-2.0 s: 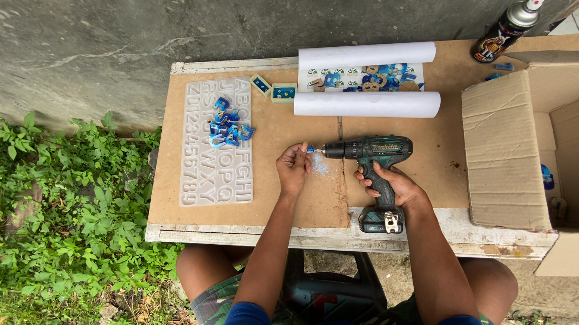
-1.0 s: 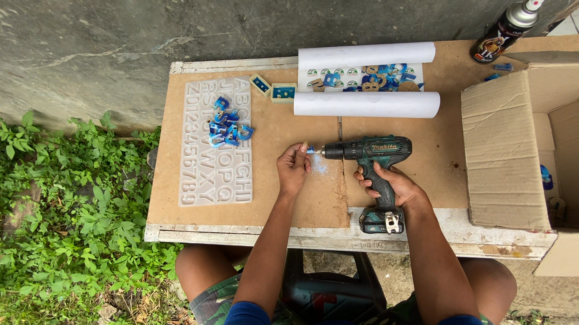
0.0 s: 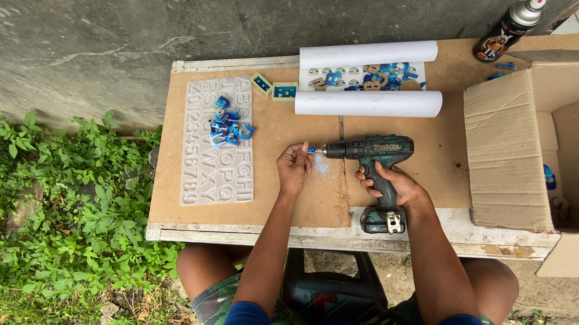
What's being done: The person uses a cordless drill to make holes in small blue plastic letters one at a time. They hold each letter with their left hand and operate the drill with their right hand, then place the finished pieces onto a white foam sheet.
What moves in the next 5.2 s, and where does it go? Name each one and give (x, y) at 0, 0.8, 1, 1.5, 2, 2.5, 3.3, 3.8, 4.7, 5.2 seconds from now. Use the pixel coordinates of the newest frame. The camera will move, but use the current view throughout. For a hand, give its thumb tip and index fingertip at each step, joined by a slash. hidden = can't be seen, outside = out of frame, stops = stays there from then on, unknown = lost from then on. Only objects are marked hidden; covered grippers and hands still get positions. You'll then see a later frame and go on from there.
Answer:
small blue plastic letter: (311, 150) (311, 149) (311, 149) (303, 147) (311, 143) (319, 149) (322, 154) (318, 158) (219, 108) hidden
left hand: (305, 144)/(308, 147) (305, 146)/(307, 147) (305, 146)/(307, 147) (296, 144)/(301, 144) (303, 137)/(313, 142) (342, 159)/(326, 149) (304, 142)/(329, 152) (340, 167)/(325, 154) (228, 111)/(224, 110) (255, 120)/(254, 108)

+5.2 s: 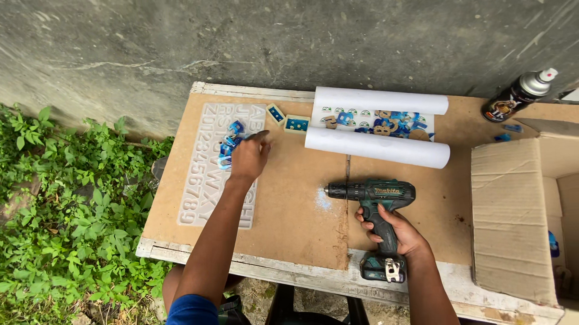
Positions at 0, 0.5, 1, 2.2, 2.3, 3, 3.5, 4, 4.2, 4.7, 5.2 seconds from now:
left hand: (267, 147)/(268, 135) (318, 158)/(322, 158) (322, 177)/(323, 187) (323, 159)/(317, 158) (329, 149)/(329, 142) (348, 137)/(368, 125) (362, 160)/(362, 131) (357, 153)/(362, 127) (365, 153)/(361, 133) (361, 147)/(351, 136) (334, 143)/(332, 133)

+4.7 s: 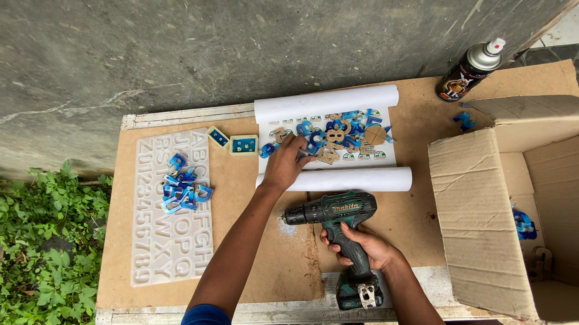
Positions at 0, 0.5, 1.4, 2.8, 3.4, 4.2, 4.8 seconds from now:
angular blue plastic letter: hidden (270, 162) (267, 212) stops
left hand: (315, 159)/(302, 150) (279, 170)/(275, 157) (270, 207)/(271, 206) (266, 211)/(270, 208) (267, 211)/(270, 211) (266, 210)/(269, 203) (266, 211)/(267, 201)
right hand: (342, 226)/(325, 231) (342, 220)/(328, 226) (348, 231)/(334, 227) (344, 237)/(329, 231) (342, 239)/(328, 233) stops

